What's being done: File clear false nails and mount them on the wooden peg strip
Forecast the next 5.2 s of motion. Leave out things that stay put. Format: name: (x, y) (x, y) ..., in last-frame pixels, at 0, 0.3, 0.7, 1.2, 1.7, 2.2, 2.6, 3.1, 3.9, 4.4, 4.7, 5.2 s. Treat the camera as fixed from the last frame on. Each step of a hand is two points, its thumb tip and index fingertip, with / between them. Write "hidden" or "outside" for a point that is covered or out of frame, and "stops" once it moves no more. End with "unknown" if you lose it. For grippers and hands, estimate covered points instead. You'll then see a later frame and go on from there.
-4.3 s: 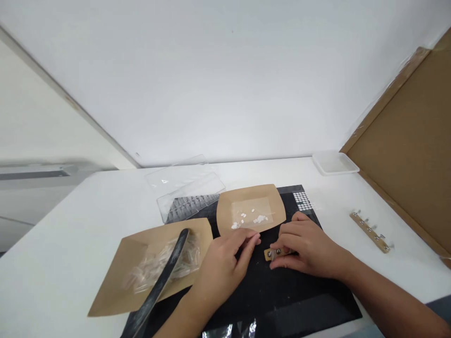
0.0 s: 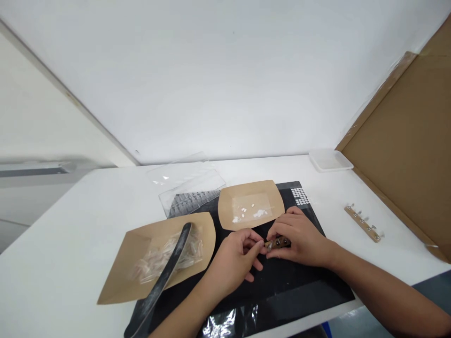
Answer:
black curved nail file: (167, 270) (167, 270) (167, 270) (167, 270) (167, 270) (167, 270) (167, 270) (167, 270) (167, 270) (177, 249) (182, 235) (176, 229)
clear false nail: hidden hidden hidden hidden hidden hidden (194, 238) (273, 233) (277, 220) (279, 214) (278, 210) (279, 214)
left hand: (265, 244)/(264, 246) (265, 251)/(267, 248) (265, 250)/(265, 251) (263, 243)/(267, 245) (183, 254)/(196, 242) (184, 249)/(186, 256) (191, 238)/(192, 245) (276, 238)/(271, 234) (229, 211)/(223, 204) (185, 252)/(175, 250) (183, 242)/(181, 243) (173, 236)/(170, 251)
right hand: (266, 257)/(272, 242) (268, 252)/(272, 244) (272, 249)/(273, 248) (274, 246)/(276, 235) (286, 216)/(273, 214) (290, 212)/(286, 184) (288, 215)/(281, 190) (278, 240)/(269, 225) (280, 223)/(279, 222) (284, 215)/(281, 215) (283, 212)/(281, 211) (284, 216)/(282, 217)

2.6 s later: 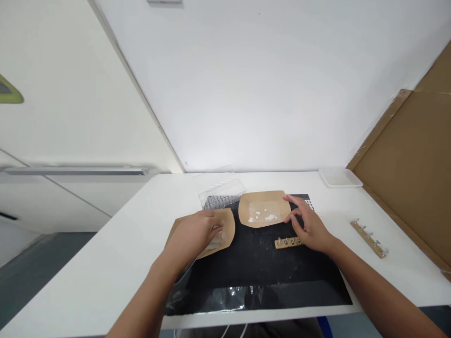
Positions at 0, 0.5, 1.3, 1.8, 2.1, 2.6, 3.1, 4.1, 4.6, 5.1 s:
black curved nail file: (197, 253) (197, 253) (197, 253) (206, 237) (212, 225) (208, 220) (252, 204) (260, 211) stops
clear false nail: (221, 226) (278, 227) (282, 219) (284, 214) (284, 212) (284, 215) (283, 216) (266, 202) (263, 209) (264, 207)
left hand: (220, 225)/(219, 232) (279, 229)/(277, 228) (247, 207)/(243, 204) (214, 236)/(206, 236) (215, 227)/(212, 229) (209, 222)/(205, 233) (259, 204)/(253, 212) (261, 212)/(256, 232) (259, 213)/(257, 228) (260, 215)/(259, 229)
right hand: (292, 218)/(287, 196) (281, 233)/(275, 220) (285, 222)/(284, 220) (288, 216)/(286, 216) (289, 215)/(287, 214) (289, 217)/(287, 217) (286, 215)/(286, 219) (269, 203)/(269, 207) (265, 204)/(269, 213) (267, 203)/(270, 210)

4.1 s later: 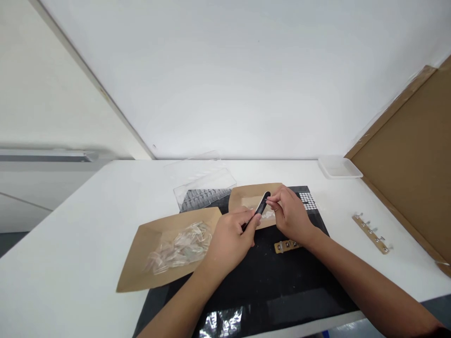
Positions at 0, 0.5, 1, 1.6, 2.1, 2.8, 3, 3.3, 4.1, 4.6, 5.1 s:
black curved nail file: (258, 210) (256, 214) (257, 214) (258, 213) (259, 214) (256, 211) (257, 210) (264, 208) (267, 208) (257, 209) (255, 209)
clear false nail: (266, 200) (263, 209) (263, 207) (264, 210) (264, 210) (259, 214) (263, 207) (273, 204) (274, 204) (263, 208) (265, 205)
left hand: (261, 214)/(255, 239) (258, 215)/(255, 234) (259, 217)/(258, 235) (260, 217)/(259, 234) (260, 217)/(261, 235) (259, 215)/(259, 234) (258, 215)/(256, 236) (262, 215)/(261, 234) (263, 217)/(269, 212) (257, 219)/(259, 220) (256, 219)/(259, 223)
right hand: (270, 202)/(270, 207) (266, 204)/(270, 214) (267, 201)/(271, 211) (267, 203)/(273, 212) (267, 203)/(274, 213) (265, 205)/(272, 215) (266, 204)/(272, 215) (275, 203)/(279, 208) (276, 204)/(280, 209) (267, 206)/(271, 218) (268, 202)/(271, 212)

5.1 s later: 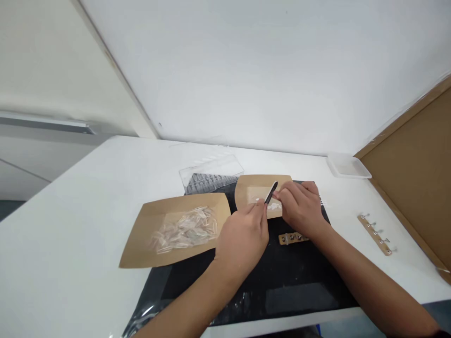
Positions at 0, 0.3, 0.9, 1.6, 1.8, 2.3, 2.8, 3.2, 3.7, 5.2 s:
black curved nail file: (269, 195) (269, 198) (267, 194) (269, 194) (272, 191) (276, 192) (276, 191) (275, 192) (205, 192) (172, 242)
clear false nail: (274, 194) (273, 196) (271, 194) (278, 200) (287, 201) (292, 197) (301, 189) (297, 190) (277, 210) (275, 215)
left hand: (263, 208)/(265, 212) (263, 209)/(265, 213) (261, 207)/(262, 218) (264, 206)/(267, 213) (266, 205)/(268, 201) (269, 205)/(274, 193) (270, 205)/(276, 194) (270, 205)/(274, 194) (207, 197)/(203, 186) (275, 214)/(274, 215)
right hand: (277, 192)/(279, 202) (277, 193)/(279, 202) (274, 194)/(277, 204) (284, 196)/(286, 205) (291, 195)/(293, 203) (294, 198)/(296, 200) (304, 189)/(303, 195) (299, 192)/(298, 198) (283, 209)/(282, 214) (283, 221)/(278, 224)

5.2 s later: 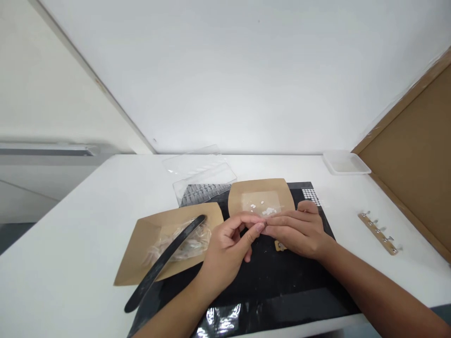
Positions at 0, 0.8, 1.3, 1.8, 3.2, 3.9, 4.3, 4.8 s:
wooden peg strip: (282, 246) (282, 246) (282, 246) (282, 246) (298, 241) stops
clear false nail: (265, 223) (267, 224) (266, 222) (266, 222) (287, 239) (289, 240) stops
left hand: (263, 223)/(265, 223) (268, 227)/(260, 224) (268, 226)/(261, 223) (271, 229)/(263, 225) (287, 249)/(290, 241) (289, 250)/(294, 246) (288, 249)/(297, 244) (291, 253)/(299, 244)
right hand: (272, 229)/(268, 233) (266, 227)/(269, 221) (265, 224)/(271, 219) (265, 234)/(270, 222) (291, 251)/(292, 237) (289, 249)/(291, 238) (291, 253)/(290, 235) (302, 238)/(301, 223)

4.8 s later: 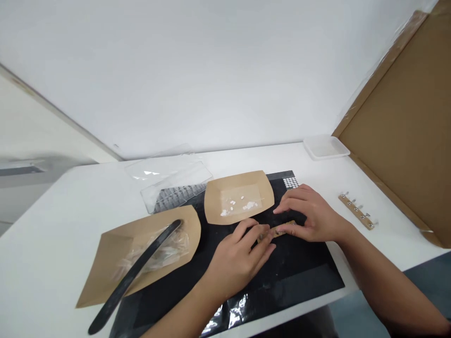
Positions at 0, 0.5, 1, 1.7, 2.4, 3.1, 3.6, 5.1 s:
left hand: (270, 245)/(277, 235) (270, 243)/(273, 236) (271, 240)/(274, 235) (267, 237)/(273, 231) (270, 240)/(268, 238) (238, 201)/(239, 204) (229, 201)/(234, 198) (226, 198)/(228, 199)
right hand: (277, 229)/(277, 214) (279, 236)/(278, 217) (306, 199)/(296, 194) (302, 193)/(290, 185) (289, 192)/(284, 191) (283, 195)/(278, 192) (277, 195)/(265, 195) (277, 189)/(265, 175)

